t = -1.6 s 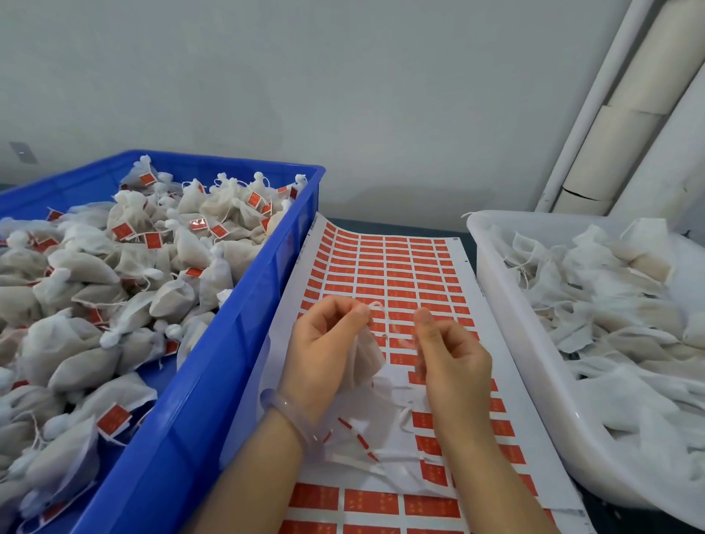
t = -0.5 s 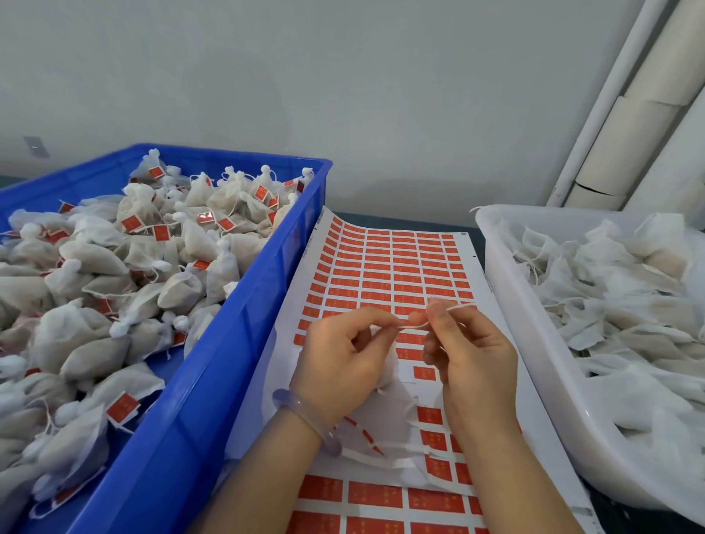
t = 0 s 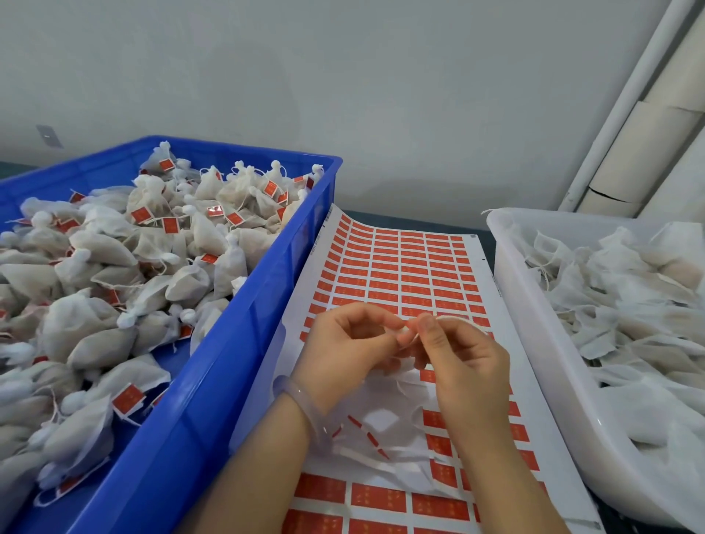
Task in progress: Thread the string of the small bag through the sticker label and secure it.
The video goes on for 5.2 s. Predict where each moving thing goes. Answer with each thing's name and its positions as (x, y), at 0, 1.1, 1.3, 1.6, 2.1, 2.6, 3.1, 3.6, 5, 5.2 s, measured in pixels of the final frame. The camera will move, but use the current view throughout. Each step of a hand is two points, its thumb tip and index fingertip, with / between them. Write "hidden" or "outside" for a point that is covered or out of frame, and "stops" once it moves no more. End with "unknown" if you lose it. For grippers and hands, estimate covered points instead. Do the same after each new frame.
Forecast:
small white drawstring bag: (403, 358) (412, 374) (404, 359) (399, 359) (399, 367) (416, 397) (400, 390) (398, 376) (405, 375) (411, 376)
left hand: (413, 333)/(410, 324) (407, 337)/(401, 340) (403, 332)/(406, 324) (398, 332)/(401, 317) (387, 325)/(400, 322) (416, 348)/(426, 358) (407, 330)/(410, 350) (386, 318)/(404, 334) (392, 319)/(402, 333) (397, 321)/(403, 335)
right hand: (426, 318)/(407, 330) (403, 328)/(403, 340) (411, 327)/(404, 333) (405, 331)/(402, 329) (411, 328)/(405, 324) (425, 323)/(405, 323) (435, 318)/(403, 319) (399, 338)/(378, 326) (403, 338)/(395, 323) (396, 331)/(399, 331)

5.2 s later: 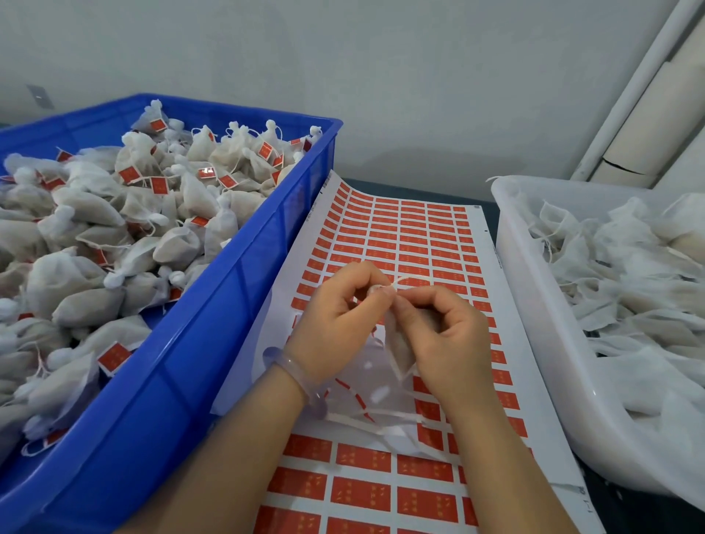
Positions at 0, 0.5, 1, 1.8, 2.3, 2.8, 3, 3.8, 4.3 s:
left hand: (390, 284)/(395, 298) (388, 289)/(401, 292) (386, 288)/(377, 285) (392, 289)/(412, 293) (391, 287)/(408, 301) (388, 297)/(404, 302) (386, 293)/(397, 297) (407, 297)/(407, 307) (400, 310)/(396, 289)
right hand: (388, 294)/(390, 293) (388, 291)/(391, 299) (387, 297)/(389, 301) (398, 290)/(397, 290) (394, 295)/(390, 282) (392, 295)/(393, 295) (402, 293)/(405, 286) (394, 289)/(391, 298) (401, 290)/(393, 308)

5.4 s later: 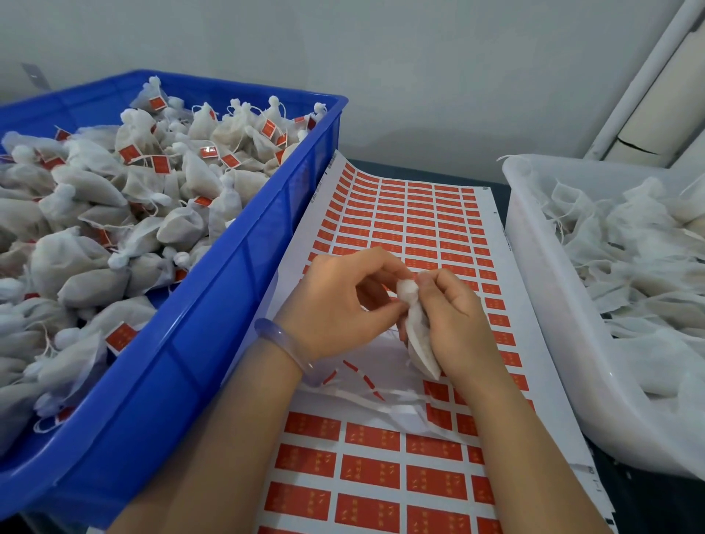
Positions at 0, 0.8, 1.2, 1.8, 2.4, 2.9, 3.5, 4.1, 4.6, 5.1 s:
small white drawstring bag: (420, 334) (415, 326) (399, 334) (381, 334) (384, 327) (392, 334) (368, 299) (355, 297) stops
left hand: (411, 298)/(413, 270) (412, 286)/(408, 268) (402, 280)/(406, 270) (390, 283)/(400, 291) (405, 280)/(410, 295) (409, 282)/(416, 298) (377, 241)/(383, 252) (347, 227)/(357, 234) (346, 227)/(356, 230) (343, 224)/(352, 229)
right hand: (419, 268)/(400, 287) (420, 268)/(397, 287) (413, 265)/(403, 284) (436, 256)/(417, 272) (448, 255)/(431, 266) (455, 256)/(441, 259) (497, 241)/(469, 244) (408, 306)/(424, 310) (408, 303)/(418, 299) (415, 318)/(427, 310)

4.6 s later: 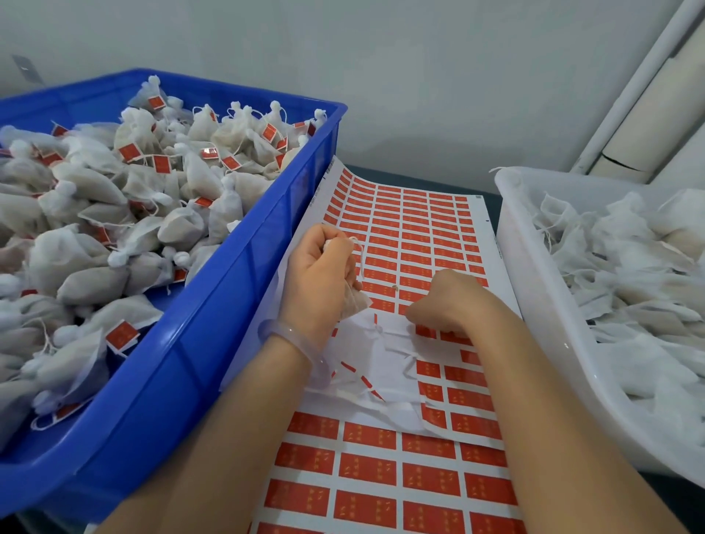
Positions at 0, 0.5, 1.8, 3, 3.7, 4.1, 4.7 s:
small white drawstring bag: (352, 299) (353, 299) (354, 302) (353, 305) (370, 329) (372, 332) (373, 336)
left hand: (347, 231)/(357, 235) (344, 228)/(353, 233) (349, 231)/(358, 236) (352, 232)/(363, 238) (383, 266)/(378, 275) (386, 271)/(379, 280) (388, 272)/(382, 280)
right hand: (403, 307)/(414, 303) (410, 321)/(422, 314) (410, 325)/(422, 313) (430, 300)/(442, 297) (414, 318)/(429, 290) (424, 297)/(435, 276) (434, 295)/(452, 283)

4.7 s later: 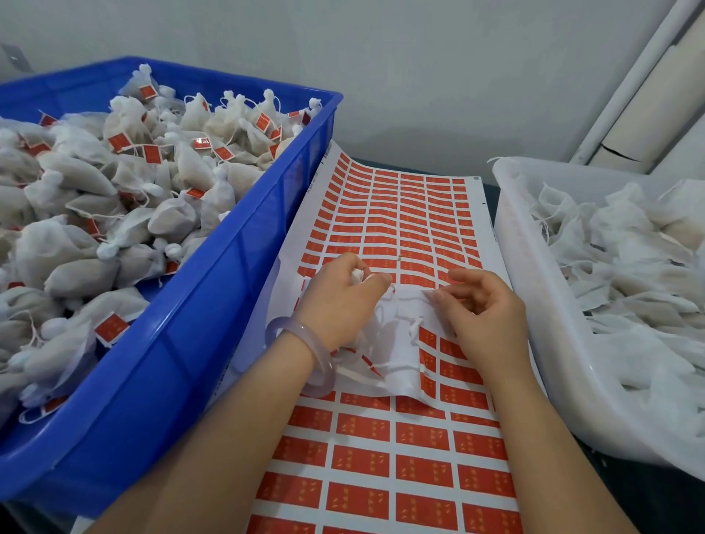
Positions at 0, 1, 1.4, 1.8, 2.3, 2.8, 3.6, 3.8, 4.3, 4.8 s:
right hand: (430, 286)/(448, 274) (407, 307)/(411, 305) (435, 284)/(433, 288) (403, 310)/(414, 295) (408, 312)/(413, 302) (420, 308)/(421, 314) (415, 300)/(419, 303) (421, 290)/(424, 291) (421, 283)/(423, 281) (402, 305)/(418, 293)

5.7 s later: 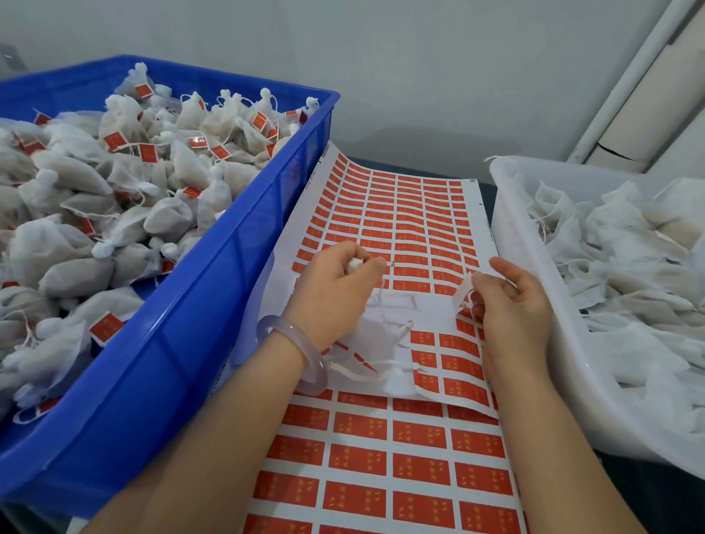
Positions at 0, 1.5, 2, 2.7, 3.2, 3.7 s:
small white drawstring bag: (352, 319) (353, 330) (383, 332) (387, 341) (389, 350) (389, 353)
red sticker label: (464, 292) (457, 269) (451, 263) (421, 276) (410, 285) (413, 282)
left hand: (378, 247)/(381, 262) (384, 252)/(391, 262) (391, 276)/(401, 270) (412, 298)/(435, 255) (422, 319)/(450, 254) (424, 321)/(450, 248)
right hand: (480, 265)/(493, 256) (470, 263)/(463, 267) (472, 259)/(459, 264) (428, 275)/(419, 263) (420, 278)/(449, 258) (423, 277)/(449, 259)

